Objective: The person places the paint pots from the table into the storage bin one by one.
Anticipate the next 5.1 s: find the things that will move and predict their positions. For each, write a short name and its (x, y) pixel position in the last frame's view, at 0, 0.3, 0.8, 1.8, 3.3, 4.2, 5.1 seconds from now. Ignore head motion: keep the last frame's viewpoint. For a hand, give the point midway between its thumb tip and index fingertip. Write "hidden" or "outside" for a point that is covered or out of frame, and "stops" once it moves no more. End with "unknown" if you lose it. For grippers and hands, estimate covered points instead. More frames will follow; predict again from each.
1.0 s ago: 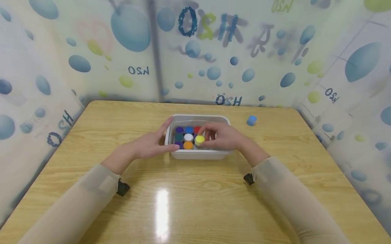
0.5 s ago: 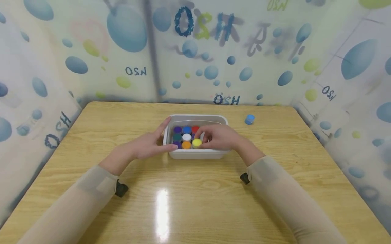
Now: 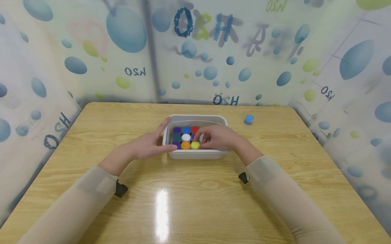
light blue paint pot: (249, 119) (249, 119) (249, 119) (249, 119) (248, 123) (228, 115) (205, 126)
right hand: (194, 146) (194, 146) (195, 136) (246, 129) (246, 121) (226, 114) (203, 127)

